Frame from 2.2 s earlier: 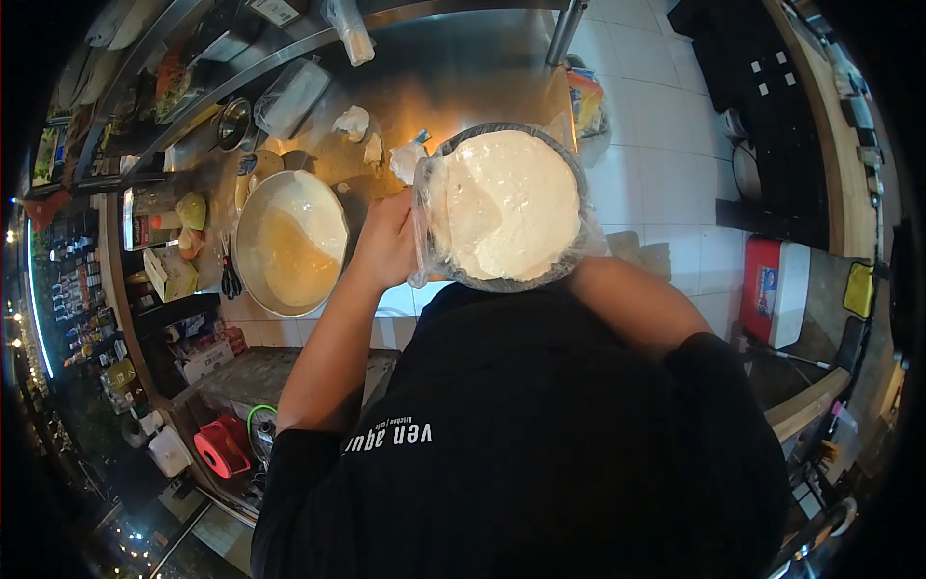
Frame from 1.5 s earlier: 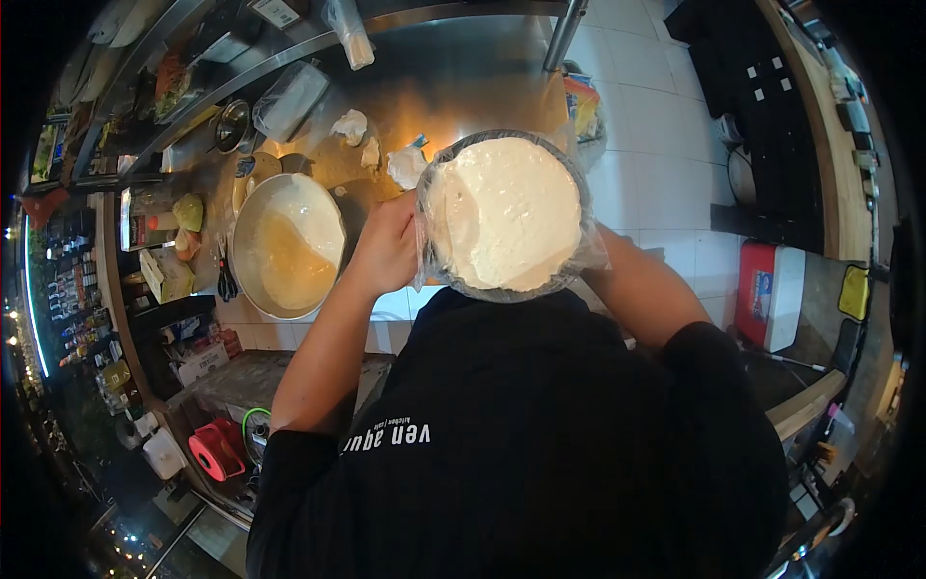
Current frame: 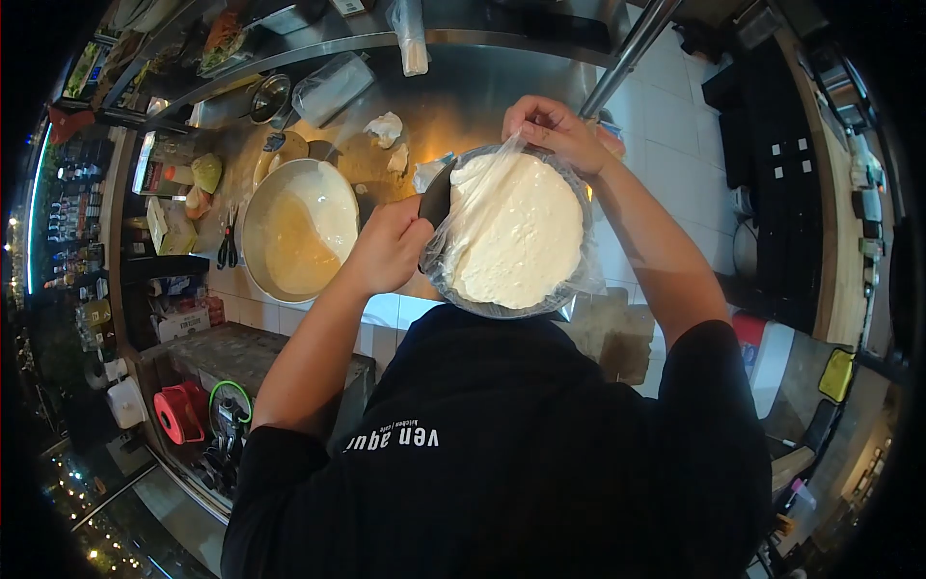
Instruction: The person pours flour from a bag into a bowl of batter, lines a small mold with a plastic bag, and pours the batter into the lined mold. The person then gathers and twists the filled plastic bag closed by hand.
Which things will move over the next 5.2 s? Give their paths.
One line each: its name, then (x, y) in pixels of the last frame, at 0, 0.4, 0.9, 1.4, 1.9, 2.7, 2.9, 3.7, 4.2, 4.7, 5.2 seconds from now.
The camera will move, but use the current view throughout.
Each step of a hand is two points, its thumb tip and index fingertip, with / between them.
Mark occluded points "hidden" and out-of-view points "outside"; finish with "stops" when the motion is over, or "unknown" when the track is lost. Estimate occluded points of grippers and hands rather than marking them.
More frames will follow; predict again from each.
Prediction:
small black bowl: (505, 230) (502, 221) (501, 213) (501, 201) (495, 186) (502, 183) (505, 190) (497, 202) (497, 201) (494, 199) (490, 199)
clear plastic bag of batter: (515, 229) (513, 217) (508, 211) (515, 174) (495, 180) (509, 182) (513, 188) (509, 202) (515, 203) (513, 198) (506, 198)
left hand: (425, 221)/(430, 226) (421, 213)/(428, 219) (425, 205)/(430, 215) (432, 200)/(433, 210) (424, 187)/(434, 202) (424, 185)/(429, 195) (425, 190)/(429, 198) (417, 204)/(427, 210) stops
right hand: (521, 130)/(515, 132) (548, 141)/(544, 137) (557, 166)/(552, 147) (442, 239)/(448, 233) (498, 263)/(504, 263) (585, 140)/(567, 132) (560, 141)/(545, 136) (570, 142)/(567, 139) (581, 132)/(579, 127) (602, 135)/(601, 119) (561, 172)/(551, 159)

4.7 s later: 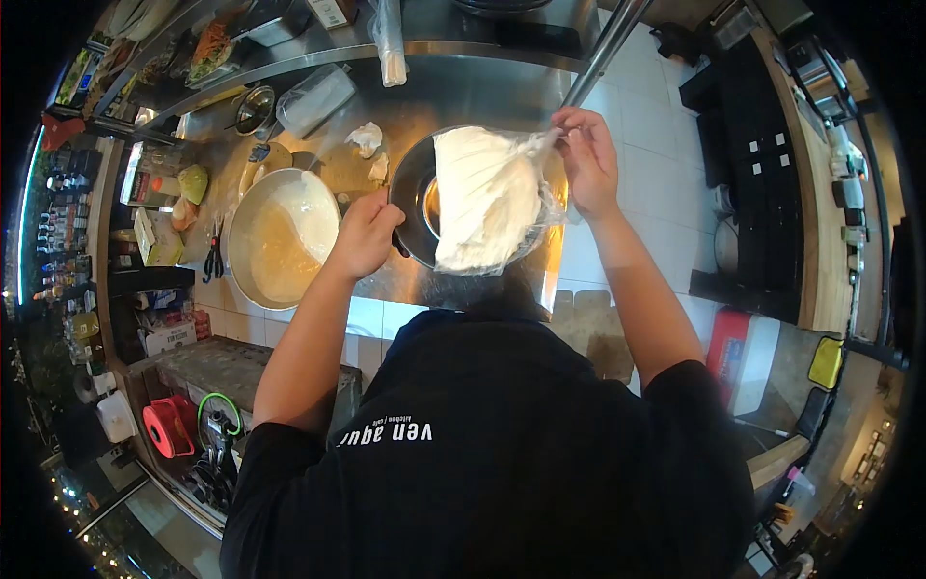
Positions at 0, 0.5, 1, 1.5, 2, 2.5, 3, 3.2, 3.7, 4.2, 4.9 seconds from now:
small black bowl: (469, 201) (465, 202) (465, 205) (467, 205) (468, 207) (464, 202) (470, 222) (476, 231) stops
clear plastic bag of batter: (486, 198) (480, 200) (480, 204) (480, 205) (482, 206) (480, 200) (487, 220) (489, 230) (494, 230) (500, 233) (505, 238)
left hand: (395, 210)/(404, 215) (392, 211)/(403, 214) (394, 214)/(405, 214) (394, 216)/(406, 218) (396, 217)/(408, 217) (395, 213)/(406, 216) (421, 233)/(428, 235) (430, 241)/(437, 240) (488, 253)/(468, 251) (479, 257)/(471, 261) (429, 247)/(431, 255)
right hand: (569, 135)/(567, 120) (532, 173)/(523, 161) (526, 189)/(515, 181) (538, 183)/(524, 171) (535, 172)/(529, 171) (538, 184)/(533, 180) (551, 205)/(548, 206) (543, 210)/(541, 213) (540, 214)/(538, 218) (546, 219)/(544, 224) (569, 192)/(567, 198)

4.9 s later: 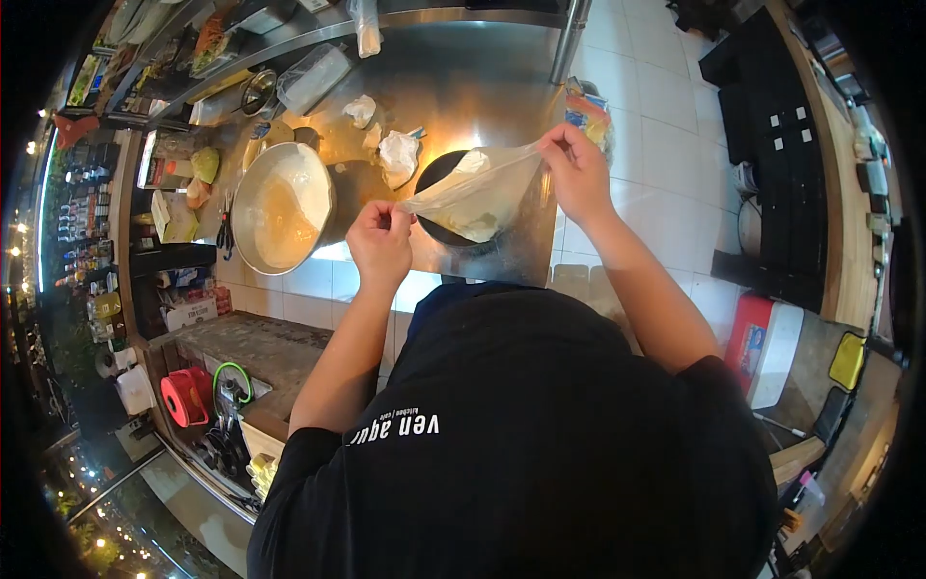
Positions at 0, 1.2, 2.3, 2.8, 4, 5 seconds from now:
clear plastic bag of batter: (475, 193) (422, 193) (382, 175) (345, 121) (310, 136) (279, 123)
left hand: (400, 204)/(404, 213) (347, 169)/(360, 172) (371, 105)/(369, 93) (362, 11)/outside (372, 112)/(373, 67) (336, 140)/(362, 75)
right hand: (539, 142)/(539, 149) (476, 161)/(474, 154) (377, 75)/(388, 72) outside (182, 32)/(221, 57) (197, 0)/(216, 32)

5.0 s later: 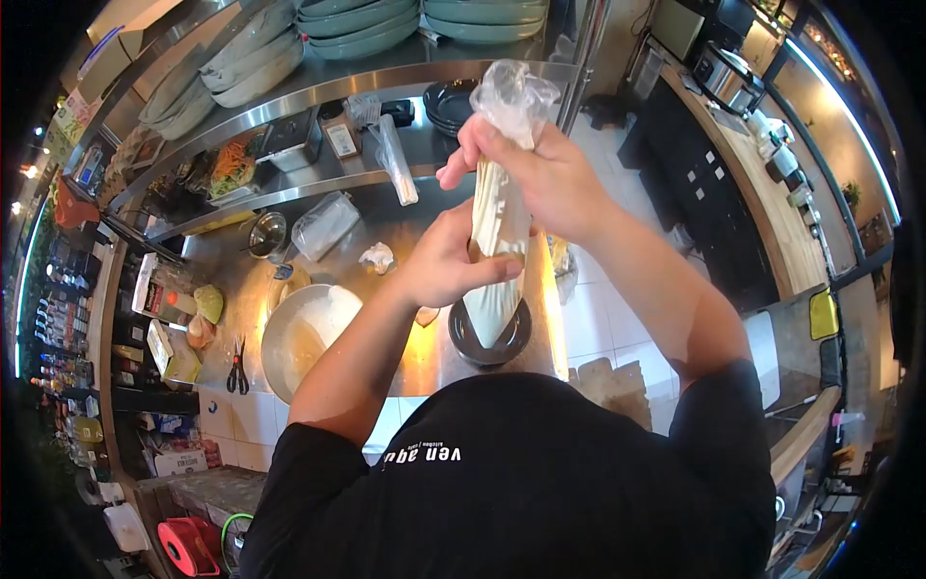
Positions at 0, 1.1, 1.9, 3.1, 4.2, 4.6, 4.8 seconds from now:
clear plastic bag of batter: (496, 239) (504, 266) (484, 287) (509, 323) (579, 274) (546, 293) (530, 297)
left hand: (516, 255)/(520, 216) (508, 163)/(548, 162) (523, 169)/(546, 180) (509, 263)/(537, 232) (594, 293)/(572, 221) (531, 222)/(538, 194) (518, 225)/(532, 204)
right hand: (478, 130)/(471, 159) (493, 104)/(493, 169) (519, 91)/(484, 146) (564, 79)/(586, 152) (547, 163)/(516, 190) (503, 188)/(458, 165) (489, 211)/(447, 175)

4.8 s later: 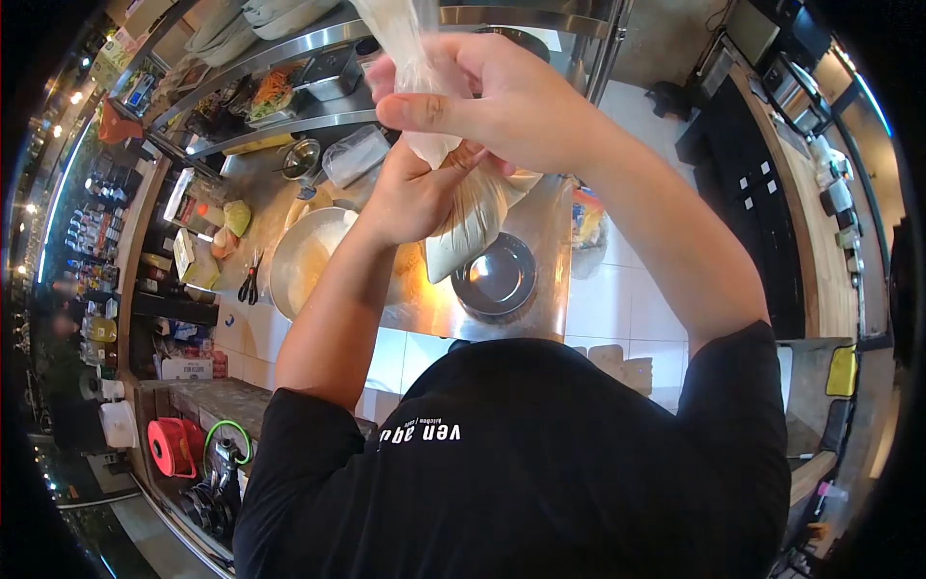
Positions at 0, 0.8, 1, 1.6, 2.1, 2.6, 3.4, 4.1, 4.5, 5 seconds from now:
clear plastic bag of batter: (466, 214) (409, 198) (408, 215) (398, 232) (431, 254) (434, 245) (499, 231) (481, 146) (461, 132) (486, 172)
left hand: (474, 145)/(494, 127) (428, 102)/(479, 127) (435, 129)/(469, 145) (404, 101)/(441, 103) (449, 141)/(477, 173) (395, 63)/(456, 66) (485, 107)/(536, 160) (389, 75)/(416, 121) (402, 75)/(438, 96) (487, 101)/(497, 74)
right hand: (384, 104)/(391, 86) outside/(406, 33) outside/(374, 52) (347, 34)/(352, 79) outside/(340, 34) (404, 38)/(377, 82) outside/(521, 24) (557, 79)/(549, 76) (524, 68)/(530, 61) (462, 89)/(465, 78)

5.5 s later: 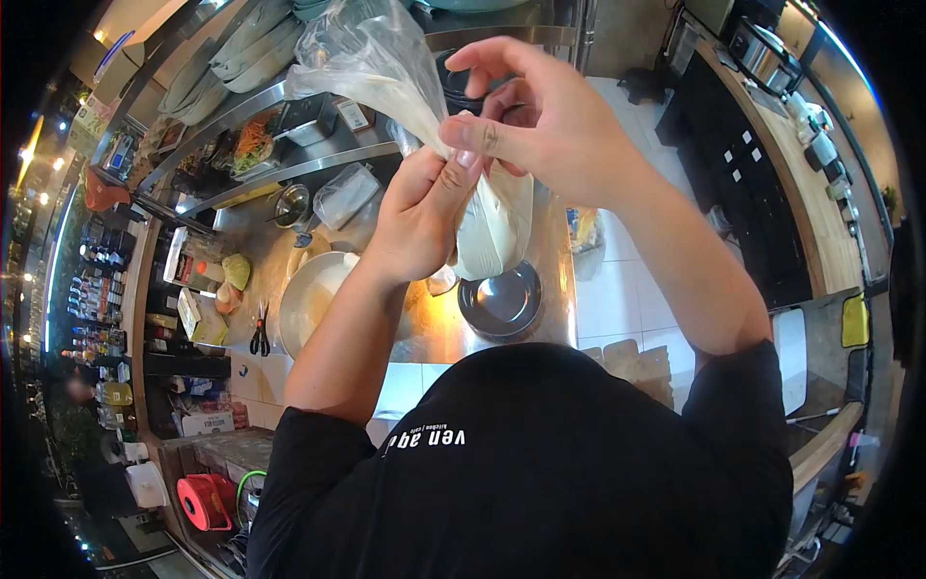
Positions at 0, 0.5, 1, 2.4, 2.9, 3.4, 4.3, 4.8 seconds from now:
clear plastic bag of batter: (492, 220) (490, 242) (493, 239) (501, 237) (490, 255) (497, 244) (491, 257) (494, 275)
left hand: (471, 147)/(510, 163) (512, 187)/(516, 173) (512, 188)/(509, 169) (500, 158)/(524, 179) (499, 180)/(529, 196) (492, 158)/(530, 173) (478, 181)/(533, 196) (492, 199)/(536, 227)
right hand: (455, 119)/(458, 112) (442, 145)/(444, 137) (446, 153)/(450, 143) (442, 135)/(445, 144) (459, 141)/(438, 177) (472, 92)/(444, 140) (501, 154)/(496, 159) (502, 169)/(497, 174)

